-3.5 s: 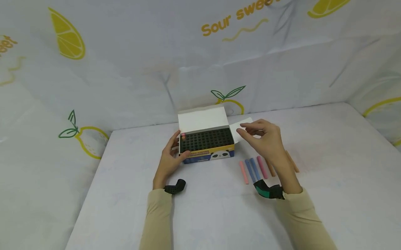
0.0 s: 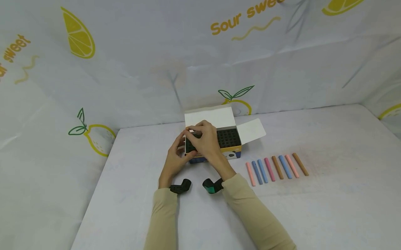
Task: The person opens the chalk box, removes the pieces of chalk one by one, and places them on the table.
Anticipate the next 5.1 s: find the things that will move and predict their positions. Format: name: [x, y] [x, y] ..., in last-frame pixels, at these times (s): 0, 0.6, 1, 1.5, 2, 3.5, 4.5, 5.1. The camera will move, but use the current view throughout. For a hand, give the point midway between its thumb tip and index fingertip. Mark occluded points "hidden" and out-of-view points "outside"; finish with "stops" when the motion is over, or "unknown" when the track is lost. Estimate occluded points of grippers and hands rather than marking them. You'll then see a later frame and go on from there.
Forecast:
brown chalk stick: [189, 130] [191, 130] [195, 134] [202, 140] [208, 150] [246, 147] [285, 152] [310, 157]
right hand: [190, 131] [193, 130] [198, 134] [204, 142] [209, 149] [250, 142] [289, 149] [315, 153]

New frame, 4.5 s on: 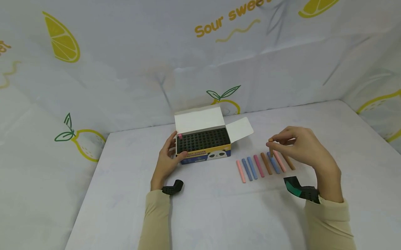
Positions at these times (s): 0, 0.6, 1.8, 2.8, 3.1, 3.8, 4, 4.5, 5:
brown chalk stick: [271, 148] [295, 152] [297, 158] [296, 159] [295, 158] stops
right hand: [275, 145] [299, 148] [298, 148] [295, 150] [293, 150] [293, 146] [294, 143] [290, 135] [276, 130]

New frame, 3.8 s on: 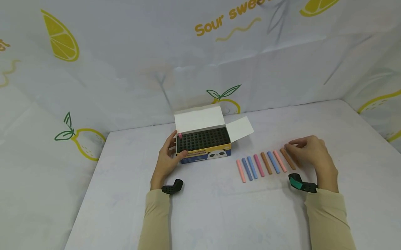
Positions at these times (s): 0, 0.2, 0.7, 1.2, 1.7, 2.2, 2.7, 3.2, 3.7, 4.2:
right hand: [294, 146] [294, 143] [291, 134] [276, 129] [253, 131] [232, 128] [207, 131] [194, 132] [183, 135] [183, 136]

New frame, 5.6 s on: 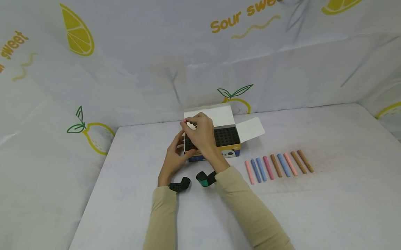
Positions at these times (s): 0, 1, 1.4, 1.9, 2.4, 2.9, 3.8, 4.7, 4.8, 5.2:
pink chalk stick: [185, 123] [195, 131] [196, 140] [198, 145] [208, 151] [219, 148] [248, 140] [278, 136] [281, 135] [301, 135]
right hand: [186, 122] [196, 132] [197, 140] [199, 146] [208, 149] [219, 144] [250, 135] [282, 129] [285, 129] [308, 128]

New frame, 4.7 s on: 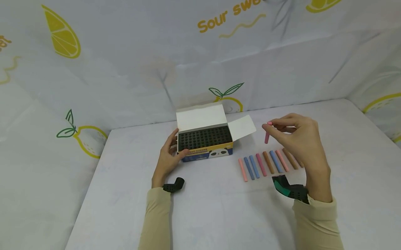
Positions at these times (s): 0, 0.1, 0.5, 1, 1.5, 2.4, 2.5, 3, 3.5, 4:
pink chalk stick: [268, 133] [271, 133] [290, 132] [307, 136] [309, 148] [306, 152] [306, 152] [305, 154] stops
right hand: [272, 127] [275, 126] [297, 125] [314, 129] [313, 140] [309, 144] [309, 143] [308, 145] [309, 148] [308, 148]

